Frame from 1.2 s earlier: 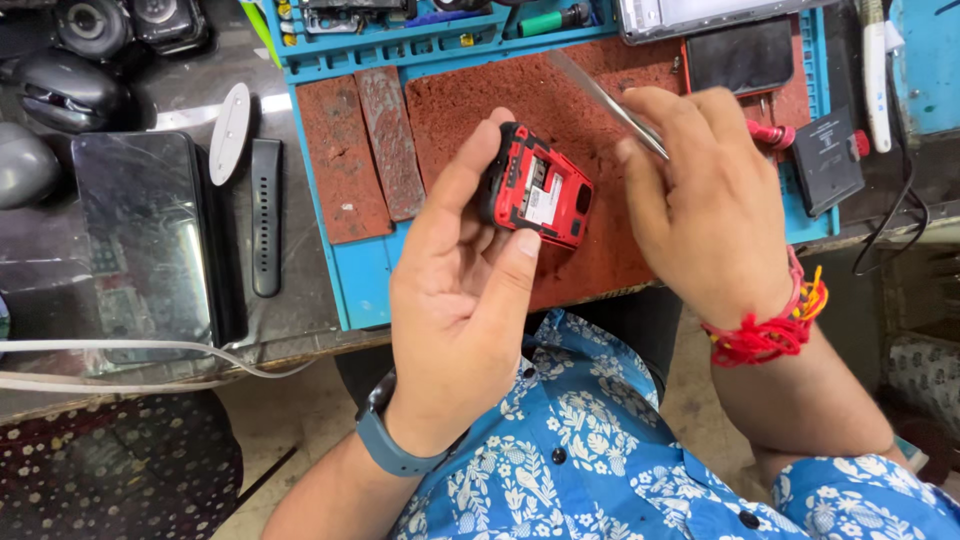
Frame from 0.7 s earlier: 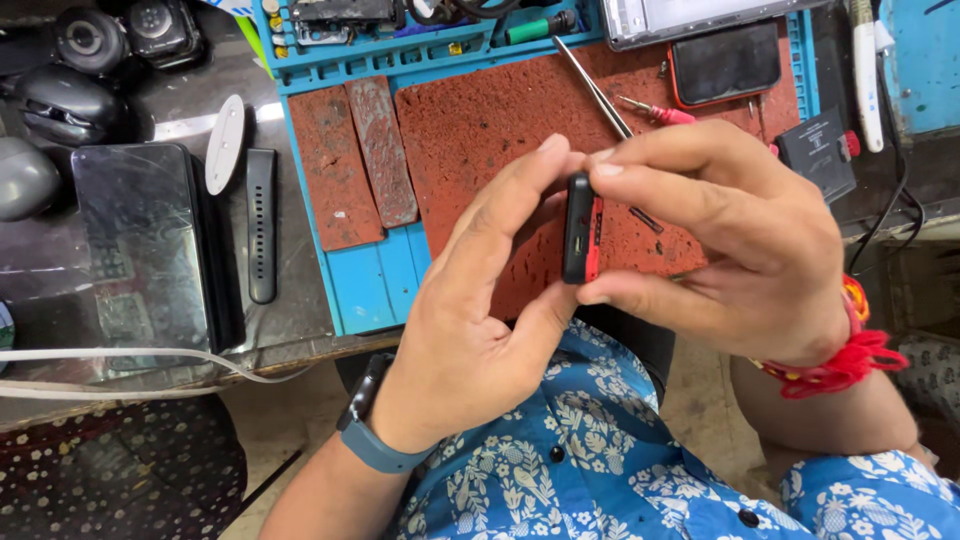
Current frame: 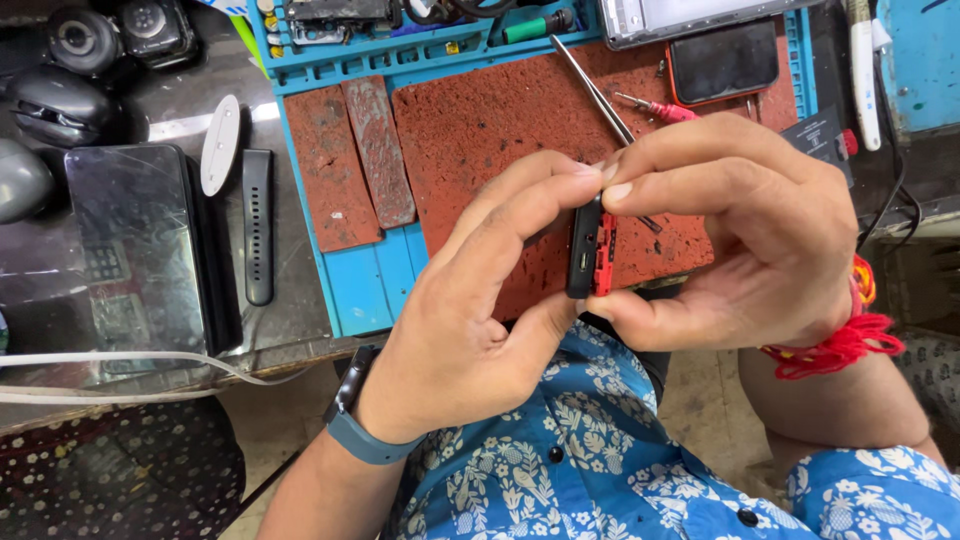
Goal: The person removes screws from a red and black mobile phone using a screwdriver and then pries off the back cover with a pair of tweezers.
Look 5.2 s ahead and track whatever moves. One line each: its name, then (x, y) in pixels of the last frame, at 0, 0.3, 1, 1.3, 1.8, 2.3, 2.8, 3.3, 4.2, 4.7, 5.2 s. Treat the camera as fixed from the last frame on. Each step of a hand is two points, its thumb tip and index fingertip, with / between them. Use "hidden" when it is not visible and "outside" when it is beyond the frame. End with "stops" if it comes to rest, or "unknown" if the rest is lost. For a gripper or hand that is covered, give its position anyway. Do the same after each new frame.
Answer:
red and black mobile phone: (591, 249) (583, 251) (604, 268) (535, 226) (494, 214) (495, 207) (505, 204) (532, 229) (542, 304) (533, 294) (524, 289)
long metal tweezers: (605, 108) (605, 108) (605, 108) (605, 108) (598, 117) (705, 163) (756, 132) (652, 84) stops
left hand: (561, 306)/(584, 190) (577, 303)/(582, 193) (604, 305)/(591, 206) (557, 275)/(505, 166) (480, 242)/(430, 163) (472, 215)/(422, 156) (474, 202)/(427, 156) (530, 285)/(490, 167) (530, 408)/(554, 410) (522, 420)/(554, 407) (512, 415)/(545, 401)
right hand: (587, 289)/(627, 193) (585, 288)/(606, 183) (613, 306)/(624, 204) (624, 270)/(631, 143) (639, 177)/(638, 129) (678, 182)/(671, 170) (663, 160)/(673, 112) (587, 346)/(598, 188) (571, 351)/(603, 339) (584, 363)/(567, 333) (579, 333)/(570, 307)

